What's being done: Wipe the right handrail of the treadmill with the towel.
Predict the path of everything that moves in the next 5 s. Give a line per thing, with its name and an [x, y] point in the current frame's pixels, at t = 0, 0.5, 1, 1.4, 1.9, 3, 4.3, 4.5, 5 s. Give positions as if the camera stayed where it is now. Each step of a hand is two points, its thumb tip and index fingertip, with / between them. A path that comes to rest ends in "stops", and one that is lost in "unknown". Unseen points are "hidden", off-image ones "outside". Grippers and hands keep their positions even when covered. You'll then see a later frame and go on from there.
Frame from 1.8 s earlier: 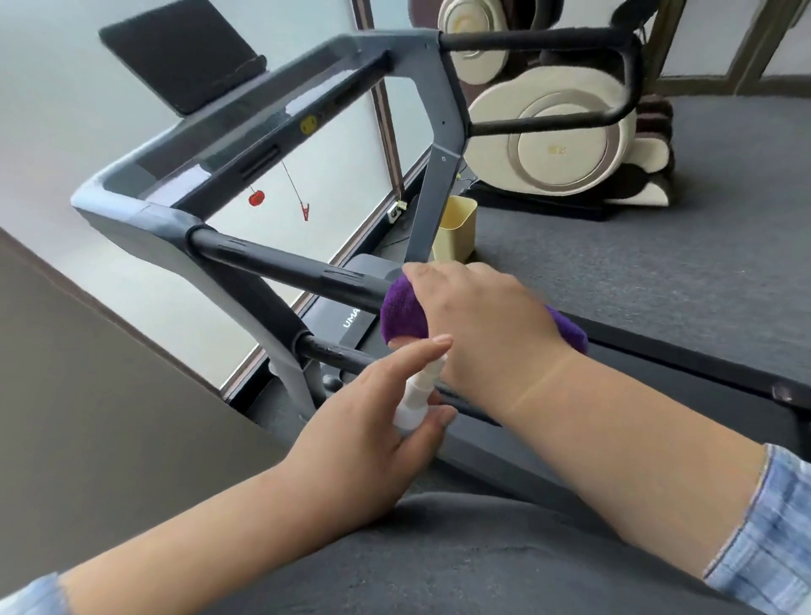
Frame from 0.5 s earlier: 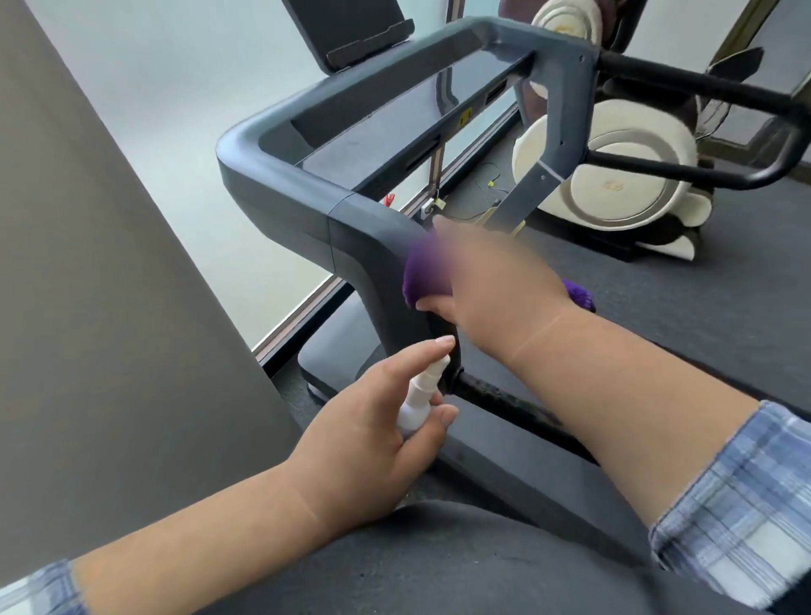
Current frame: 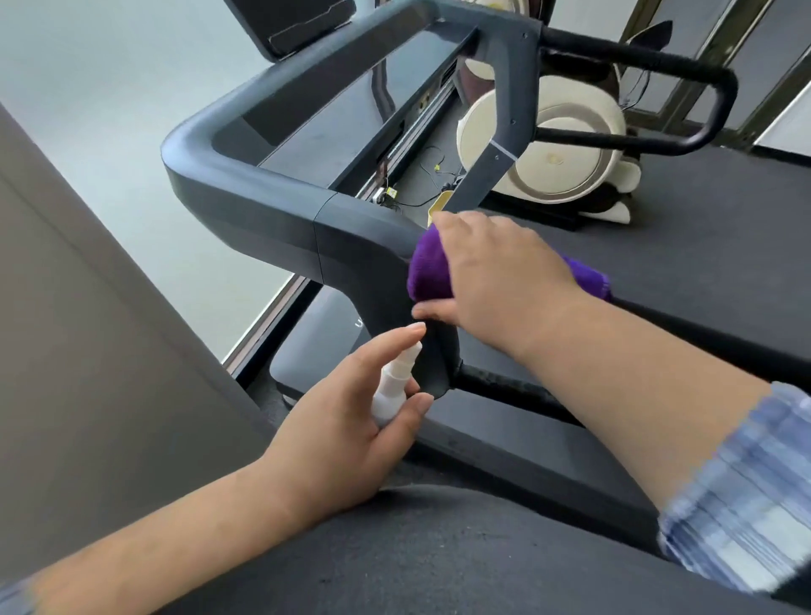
purple towel: [432, 266] [475, 261] [502, 254] [432, 244] [415, 242] [432, 225] [451, 237] [429, 234] [615, 282]
small white spray bottle: [393, 387] [350, 386] [362, 389] [381, 407] [377, 407] [444, 416] [419, 413] [438, 418] [453, 423]
left hand: [424, 404]/[426, 328] [386, 403]/[383, 326] [396, 409]/[397, 331] [416, 423]/[419, 343] [414, 420]/[409, 348] [469, 440]/[486, 368] [448, 430]/[448, 357] [468, 438]/[468, 366] [483, 442]/[484, 368]
right hand: [411, 314]/[443, 218] [441, 290]/[467, 234] [475, 266]/[499, 256] [403, 254]/[446, 235] [387, 249]/[437, 228] [412, 221]/[452, 234] [429, 235]/[466, 229] [410, 233]/[448, 227] [596, 266]/[610, 258]

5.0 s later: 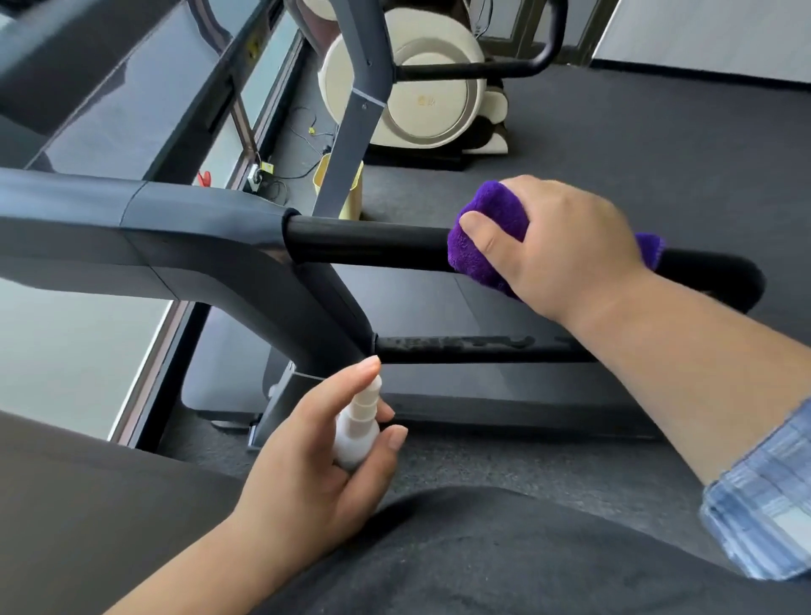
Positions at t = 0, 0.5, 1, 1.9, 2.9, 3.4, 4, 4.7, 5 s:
purple towel: [494, 218] [419, 226] [690, 245] [681, 258] [760, 249] [761, 289] outside [535, 263] [417, 249]
small white spray bottle: [357, 429] [508, 400] [751, 394] outside outside outside outside [674, 487] [506, 476]
left hand: [398, 434]/[374, 356] [540, 414]/[532, 330] [763, 402]/[775, 321] outside outside outside outside [672, 475]/[700, 407] [526, 464]/[531, 391]
right hand: [470, 206]/[485, 193] [402, 242]/[427, 205] [692, 255]/[673, 217] [688, 282]/[665, 224] [753, 283]/[760, 192] [742, 315]/[782, 252] outside [547, 286]/[543, 207] [422, 273]/[430, 199]

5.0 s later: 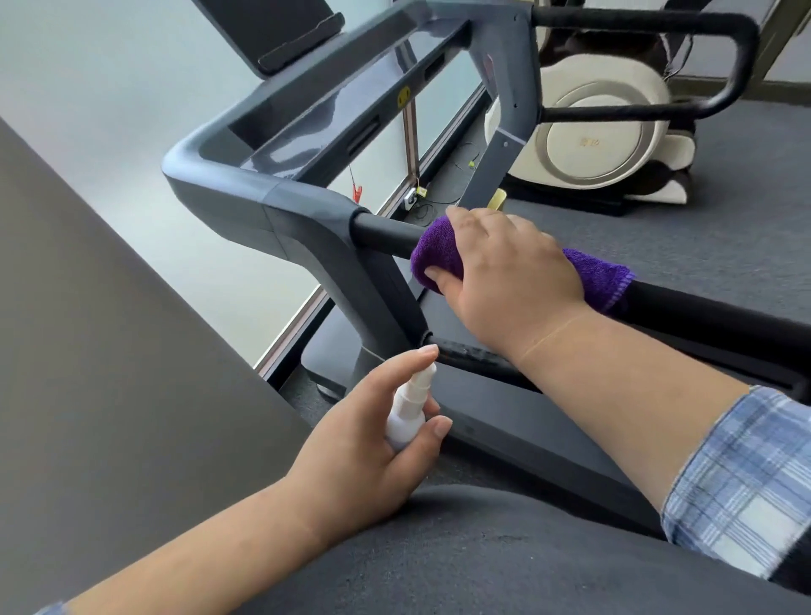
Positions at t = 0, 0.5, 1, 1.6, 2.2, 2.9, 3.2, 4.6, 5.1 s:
purple towel: [438, 250] [361, 235] [417, 346] [441, 307] [362, 206] [428, 361] [556, 399] [468, 355] [499, 367]
small white spray bottle: [408, 413] [287, 359] [350, 403] [385, 410] [286, 388] [336, 370] [427, 387] [478, 404] [415, 404]
left hand: [443, 425]/[438, 351] [321, 381]/[309, 313] [379, 423]/[390, 357] [422, 421]/[425, 356] [321, 395]/[321, 335] [365, 397]/[367, 330] [453, 417]/[468, 362] [503, 423]/[509, 362] [442, 421]/[442, 361]
right hand: [434, 268]/[461, 213] [355, 248]/[377, 200] [402, 369]/[426, 318] [428, 322]/[467, 260] [353, 213]/[387, 207] [417, 370]/[443, 326] [545, 403]/[572, 366] [476, 377]/[478, 331] [495, 398]/[508, 340]

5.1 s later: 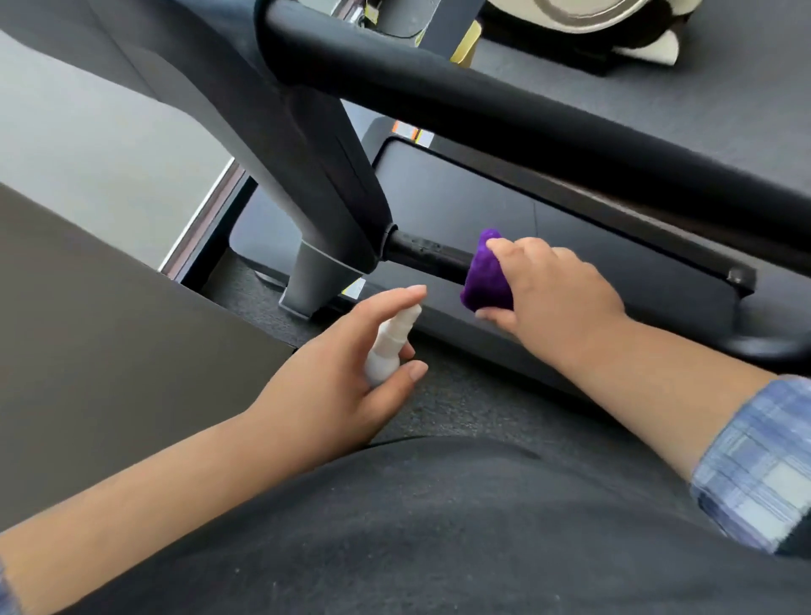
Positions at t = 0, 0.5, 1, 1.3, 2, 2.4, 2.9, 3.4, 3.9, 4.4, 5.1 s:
purple towel: [485, 276] [428, 256] [385, 249] [475, 271] [413, 248] [585, 306] outside [662, 340] [656, 302] [620, 309] [480, 245]
small white spray bottle: [387, 351] [351, 351] [352, 341] [341, 337] [383, 330] [546, 356] [611, 380] [603, 402] [599, 394] [567, 368] [367, 341]
left hand: [424, 371]/[428, 289] [385, 368]/[388, 290] [382, 361]/[387, 284] [376, 360]/[380, 275] [413, 365]/[440, 276] [565, 397]/[625, 323] [638, 420]/[682, 336] [627, 444]/[664, 355] [622, 432]/[665, 352] [590, 405]/[624, 324] [396, 376]/[413, 297]
right hand: [477, 315]/[499, 242] [419, 292]/[444, 234] [369, 277]/[403, 223] [448, 308]/[484, 250] [414, 266]/[430, 235] [557, 336]/[597, 280] [703, 329]/[681, 313] [652, 364]/[663, 324] [685, 317]/[666, 274] [594, 335]/[625, 276] [382, 270]/[398, 203]

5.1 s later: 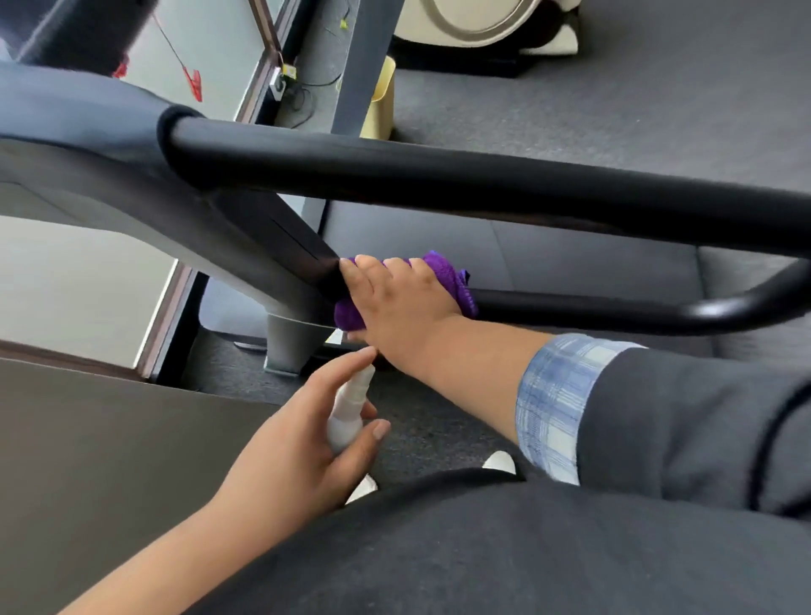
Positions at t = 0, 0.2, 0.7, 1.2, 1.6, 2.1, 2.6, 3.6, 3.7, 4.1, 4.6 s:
purple towel: [438, 275] [383, 301] [605, 312] [420, 297] [367, 300] [597, 320] [537, 308] [571, 317] [607, 324] [605, 366] [595, 462]
small white spray bottle: [347, 413] [373, 401] [427, 407] [312, 399] [331, 404] [376, 395] [289, 385] [433, 400] [458, 396] [383, 324] [379, 295]
left hand: [385, 439]/[380, 358] [407, 432]/[414, 349] [461, 448]/[487, 373] [344, 433]/[357, 351] [361, 440]/[384, 365] [413, 430]/[435, 353] [323, 420]/[338, 343] [458, 423]/[492, 358] [485, 417]/[514, 347] [401, 333]/[388, 280] [387, 303]/[379, 268]
right hand: [351, 323]/[350, 255] [396, 322]/[378, 264] [575, 344]/[619, 287] [395, 318]/[431, 269] [390, 314]/[372, 259] [621, 367]/[617, 287] [532, 347]/[546, 282] [593, 350]/[585, 291] [641, 358]/[627, 317] [561, 402]/[574, 318] [580, 519]/[569, 398]

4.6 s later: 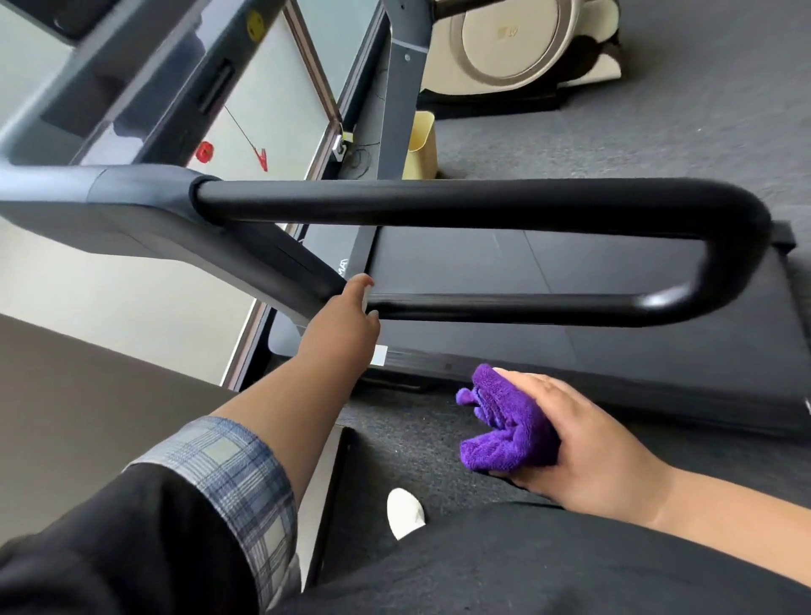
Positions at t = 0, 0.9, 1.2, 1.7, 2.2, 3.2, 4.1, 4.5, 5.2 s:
purple towel: [509, 425] [643, 437] [665, 439] [571, 296] [513, 303] [443, 308] [354, 310] [364, 306] [379, 306]
small white spray bottle: [366, 302] [539, 302] [575, 301] [497, 375] [440, 411] [342, 384] [320, 406] [296, 400] [345, 379]
left hand: [372, 308]/[367, 280] [538, 314]/[544, 271] [575, 313]/[578, 273] [516, 382]/[503, 336] [459, 413]/[442, 368] [362, 390]/[351, 346] [338, 413]/[328, 366] [325, 406]/[301, 362] [372, 374]/[339, 343]
right hand: [496, 474]/[489, 370] [614, 494]/[616, 372] [640, 497]/[639, 377] [579, 324]/[573, 267] [503, 332]/[509, 264] [435, 332]/[446, 279] [346, 334]/[358, 293] [372, 336]/[375, 291] [376, 330]/[397, 298]

